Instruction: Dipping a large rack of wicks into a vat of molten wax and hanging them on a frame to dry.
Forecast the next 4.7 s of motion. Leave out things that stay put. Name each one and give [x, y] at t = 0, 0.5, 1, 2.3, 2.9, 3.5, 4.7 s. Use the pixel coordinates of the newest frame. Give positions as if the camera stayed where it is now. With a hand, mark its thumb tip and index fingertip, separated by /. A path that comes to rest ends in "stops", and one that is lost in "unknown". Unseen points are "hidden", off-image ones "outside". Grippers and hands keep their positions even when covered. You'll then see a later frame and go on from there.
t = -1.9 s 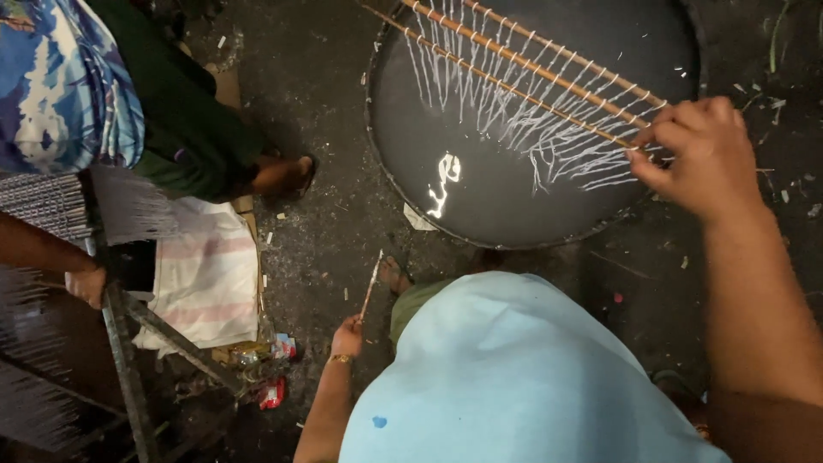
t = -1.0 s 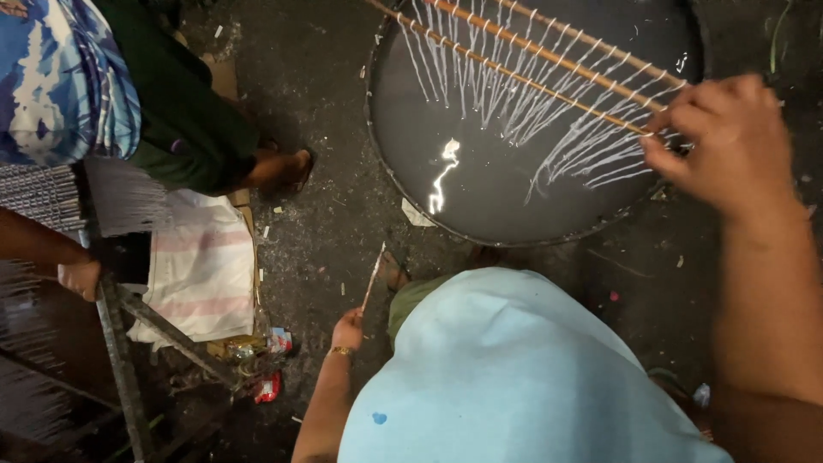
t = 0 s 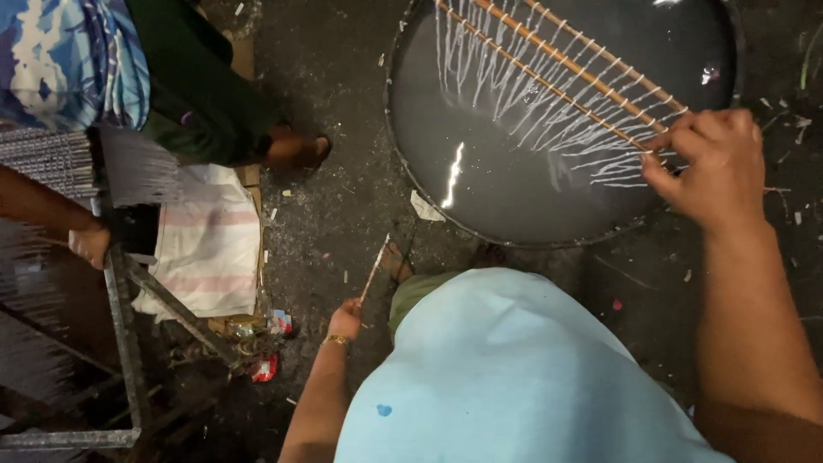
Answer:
bunch of wooden rods with white wicks: [550, 75] [538, 84] [537, 87] [546, 93] [546, 93] [550, 97] [542, 97]
thin wax-tipped stick: [374, 270] [373, 274] [375, 274] [375, 276] [372, 274] [374, 278] [370, 195]
left hand: [356, 306]/[364, 299] [358, 307]/[363, 303] [359, 308]/[365, 306] [360, 310]/[364, 306] [356, 310]/[362, 306] [356, 315]/[364, 310] [348, 246]/[356, 236]
right hand: [652, 156]/[655, 147] [639, 161]/[643, 154] [630, 163]/[633, 158] [618, 169]/[622, 165] [612, 173]/[615, 164] [611, 172]/[614, 169] [610, 170]/[623, 158]

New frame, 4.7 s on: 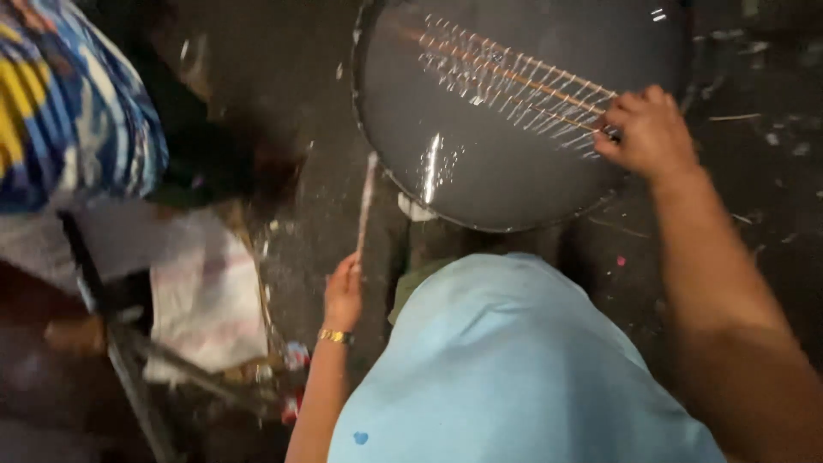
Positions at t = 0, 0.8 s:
bunch of wooden rods with white wicks: [514, 80] outside
thin wax-tipped stick: [365, 212] [558, 98]
left hand: [355, 267]/[360, 256] [458, 186]/[469, 153]
right hand: [597, 138]/[606, 123] [799, 51]/[811, 13]

